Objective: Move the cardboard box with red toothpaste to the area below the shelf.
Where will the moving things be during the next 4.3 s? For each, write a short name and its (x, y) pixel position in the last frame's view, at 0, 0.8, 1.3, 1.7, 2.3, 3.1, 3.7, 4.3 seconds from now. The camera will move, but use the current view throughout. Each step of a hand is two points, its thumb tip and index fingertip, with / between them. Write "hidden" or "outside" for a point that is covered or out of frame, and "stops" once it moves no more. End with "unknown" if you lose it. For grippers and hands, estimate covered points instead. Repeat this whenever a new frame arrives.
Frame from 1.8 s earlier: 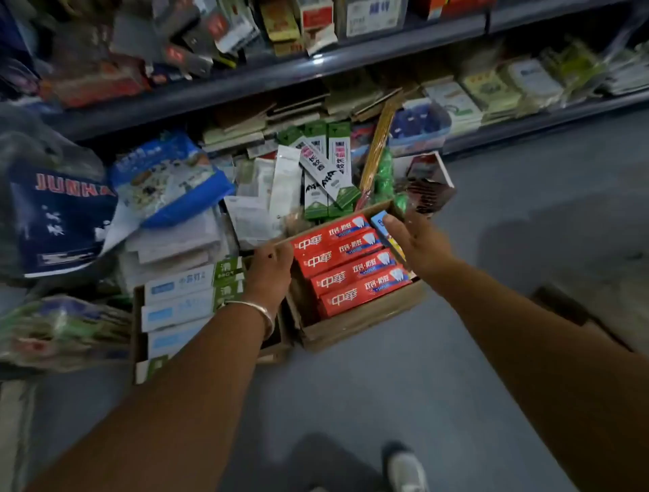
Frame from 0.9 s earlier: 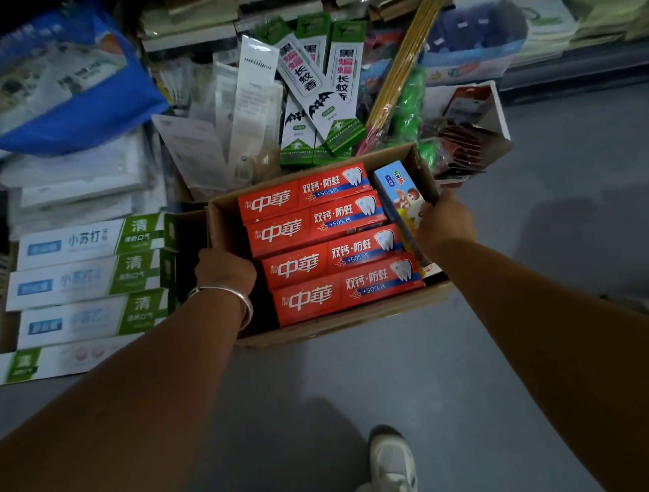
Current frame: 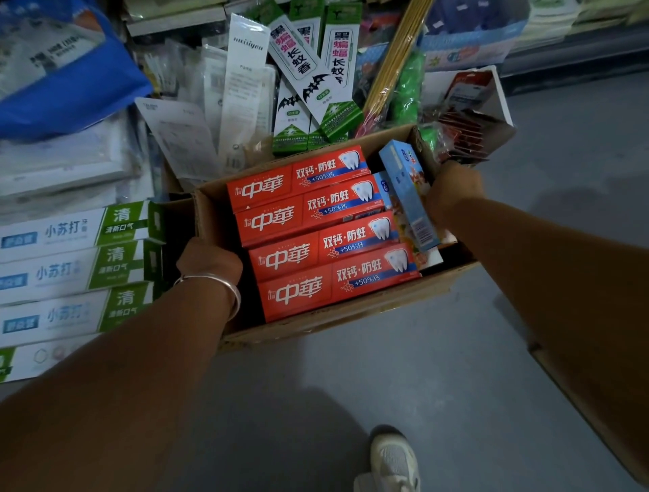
cardboard box of red toothpaste: (327, 237) (329, 236) (369, 214) hidden hidden hidden hidden hidden
left hand: (222, 253)/(208, 246) (220, 253)/(210, 250) (147, 172)/(123, 187) unknown
right hand: (432, 183)/(442, 177) (447, 188)/(445, 190) outside/(623, 178) unknown

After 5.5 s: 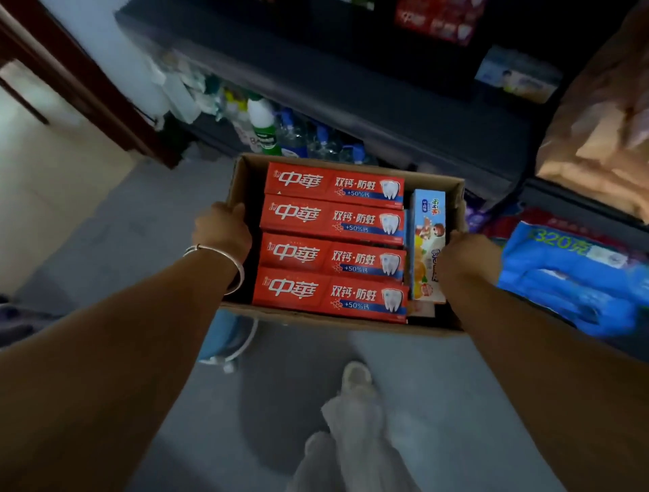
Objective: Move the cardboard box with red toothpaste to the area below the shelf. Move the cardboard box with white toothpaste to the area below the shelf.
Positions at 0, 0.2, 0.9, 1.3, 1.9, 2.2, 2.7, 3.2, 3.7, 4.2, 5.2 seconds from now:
cardboard box of red toothpaste: (345, 243) (349, 231) (349, 245) (345, 254) (349, 261) (349, 262) (356, 256) (356, 256) hidden hidden hidden
left hand: (237, 203)/(228, 216) (266, 191)/(259, 202) (307, 210)/(302, 215) (310, 219)/(306, 223) (313, 229)/(311, 232) (318, 232)/(313, 231) (356, 222)/(362, 205) (515, 236)/(542, 208) unknown
right hand: (459, 229)/(464, 246) (447, 227)/(449, 241) (407, 258)/(405, 265) (395, 268)/(393, 274) (393, 277)/(394, 282) (393, 278)/(394, 281) (399, 258)/(417, 241) (579, 279)/(600, 262) unknown

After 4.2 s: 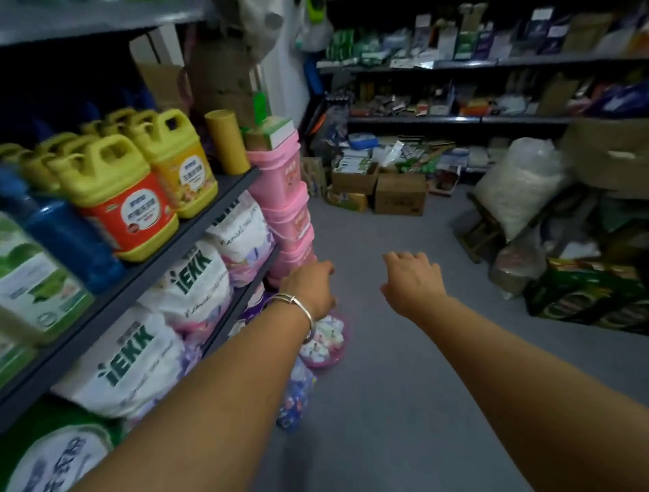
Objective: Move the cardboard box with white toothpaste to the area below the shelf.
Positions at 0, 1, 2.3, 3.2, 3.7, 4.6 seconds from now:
cardboard box of white toothpaste: (355, 172) (355, 172) (355, 172) (355, 174) (356, 162) (407, 111)
white and green toothpaste box: hidden (356, 160) (356, 160) (356, 160) (359, 153) (421, 100)
white and green toothpaste box: hidden (354, 165) (354, 165) (354, 165) (356, 158) (411, 106)
left hand: (333, 300)/(332, 271) (391, 141)/(387, 135) (349, 153)/(345, 154) (335, 170)/(333, 172) (337, 157)/(335, 161) (391, 100)/(389, 104)
right hand: (389, 279)/(386, 258) (414, 133)/(414, 130) (371, 150)/(376, 151) (375, 172)/(375, 176) (378, 159)/(379, 164) (434, 111)/(433, 118)

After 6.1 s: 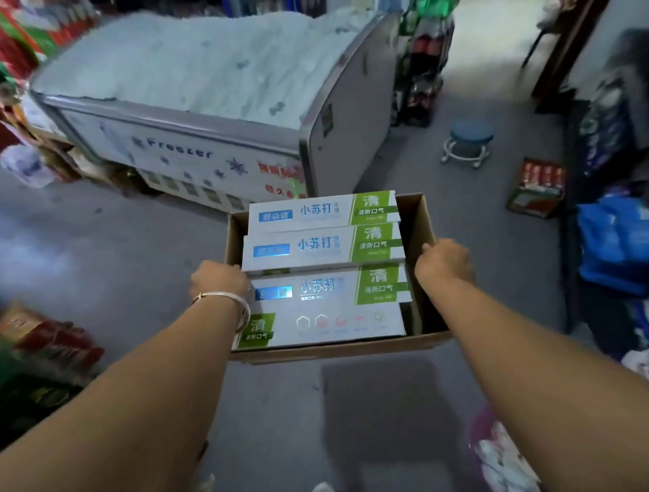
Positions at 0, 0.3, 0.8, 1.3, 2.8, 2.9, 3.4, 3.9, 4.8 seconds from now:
cardboard box of white toothpaste: (335, 279) (405, 200) (478, 123) (520, 81) (587, 57) (589, 63) (584, 92) (564, 105) (549, 117)
white and green toothpaste box: (322, 212) (416, 128) (498, 57) (542, 22) (622, 9) (626, 16) (622, 50) (604, 68) (589, 83)
white and green toothpaste box: (322, 248) (407, 161) (486, 84) (530, 44) (603, 24) (607, 29) (603, 58) (586, 73) (573, 86)
left hand: (235, 269)/(223, 279) (338, 167)/(328, 176) (433, 84)/(423, 92) (485, 43)/(474, 50) (584, 10)/(577, 13) (587, 16)/(581, 20) (594, 45)/(589, 49) (584, 59)/(581, 63) (573, 71)/(570, 75)
right hand: (433, 242)/(437, 251) (498, 169)/(499, 181) (556, 94)/(559, 106) (587, 54)/(587, 64) (621, 36)/(619, 46) (624, 42)/(621, 51) (608, 66)/(603, 75) (589, 79)/(582, 87) (573, 95)/(567, 100)

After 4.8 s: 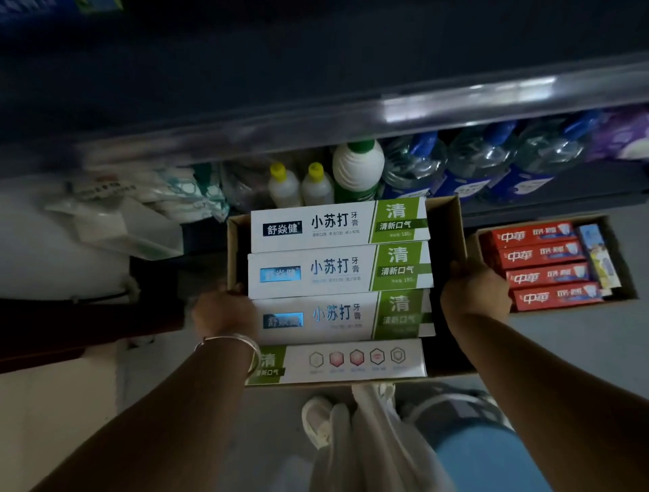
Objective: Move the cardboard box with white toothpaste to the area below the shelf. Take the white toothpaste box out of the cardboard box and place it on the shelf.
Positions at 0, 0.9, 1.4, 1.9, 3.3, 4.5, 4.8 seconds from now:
cardboard box of white toothpaste: (347, 294) (357, 291) (357, 291) (365, 299) stops
white and green toothpaste box: (339, 224) (352, 252) (352, 254) (353, 256) (353, 260) (362, 257) (371, 256)
white and green toothpaste box: (339, 270) (353, 279) stops
left hand: (232, 290)/(231, 291) (291, 290)/(293, 294) (295, 292)/(295, 295) (308, 277)/(298, 264) (349, 274)/(342, 245) (357, 291)/(351, 263) (353, 297)/(347, 265)
right hand: (457, 260)/(452, 272) (422, 271)/(421, 278) (420, 276)/(416, 279) (398, 266)/(398, 251) (365, 269)/(356, 243) (377, 266)/(376, 241) (385, 261)/(381, 235)

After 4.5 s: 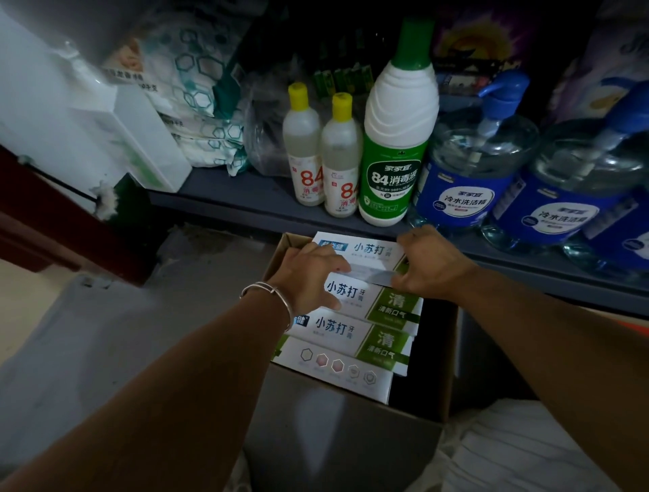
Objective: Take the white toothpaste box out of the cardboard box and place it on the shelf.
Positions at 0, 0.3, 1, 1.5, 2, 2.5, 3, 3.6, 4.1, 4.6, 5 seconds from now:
white and green toothpaste box: (367, 255) (379, 255) (378, 240) (402, 179) outside outside outside outside outside outside outside
white and green toothpaste box: (355, 295) (354, 296) (352, 289) (361, 253) (401, 75) outside outside outside outside outside outside
left hand: (344, 303)/(351, 264) (335, 311)/(345, 266) (331, 297)/(349, 257) (330, 277)/(355, 223) (365, 89)/outside outside outside outside outside outside outside
right hand: (383, 276)/(396, 248) (398, 270)/(404, 238) (400, 257)/(403, 221) (434, 204)/(439, 164) outside outside outside outside outside outside outside

